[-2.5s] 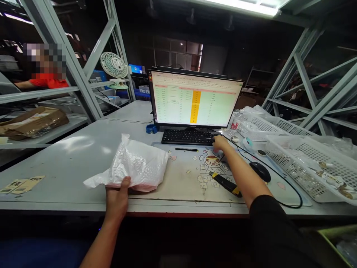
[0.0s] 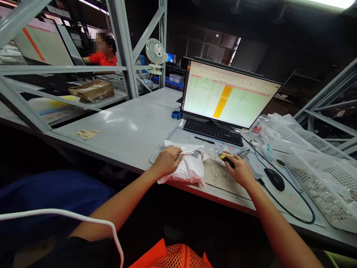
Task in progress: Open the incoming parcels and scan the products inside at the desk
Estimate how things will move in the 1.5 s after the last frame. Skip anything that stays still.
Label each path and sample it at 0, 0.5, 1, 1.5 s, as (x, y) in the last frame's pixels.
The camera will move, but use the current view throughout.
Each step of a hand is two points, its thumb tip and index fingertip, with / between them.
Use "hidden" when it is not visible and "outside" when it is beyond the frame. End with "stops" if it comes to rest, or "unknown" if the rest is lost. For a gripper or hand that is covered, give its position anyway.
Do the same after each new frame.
black and yellow utility knife: (228, 161) (231, 166) (240, 173) (240, 173)
small translucent pouch with gray item: hidden hidden (193, 153) (181, 162)
left hand: (182, 155)/(181, 157) (190, 153)/(187, 155) (184, 145)/(182, 150) (166, 131)/(164, 136)
right hand: (227, 161)/(224, 156) (224, 165)/(223, 160) (181, 164)/(184, 162) (193, 176)/(201, 183)

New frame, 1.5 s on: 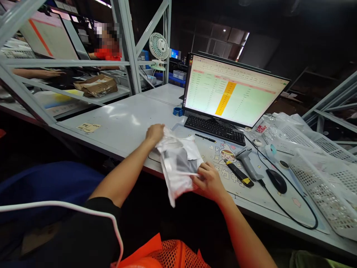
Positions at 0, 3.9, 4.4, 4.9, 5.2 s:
white and black product box: hidden (184, 152) (175, 154) (183, 153) (185, 152)
small translucent pouch with gray item: (180, 159) hidden (185, 145) stops

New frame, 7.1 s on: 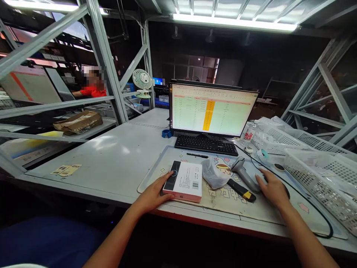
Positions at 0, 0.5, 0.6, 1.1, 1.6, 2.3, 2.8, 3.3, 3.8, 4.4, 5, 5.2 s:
gray barcode scanner: (244, 173) (240, 166) (232, 167) (231, 168) (243, 174) stops
black computer mouse: (277, 186) (277, 185) (277, 185) (277, 185) (272, 180) (274, 183) stops
left hand: (173, 195)/(173, 172) (172, 190)/(171, 171) (172, 190)/(171, 171) (172, 191)/(170, 173) (166, 177)/(168, 172) (186, 147)/(182, 137) (182, 146)/(180, 139) (192, 150)/(188, 141) stops
right hand: (257, 176)/(258, 169) (239, 171)/(244, 178) (237, 173)/(243, 182) (232, 174)/(233, 171) (260, 174)/(260, 168) (269, 182)/(271, 176) (269, 183)/(271, 177) (269, 182)/(271, 176) (269, 183)/(270, 176) (267, 182)/(268, 178) (268, 182)/(269, 177) (270, 181)/(271, 177)

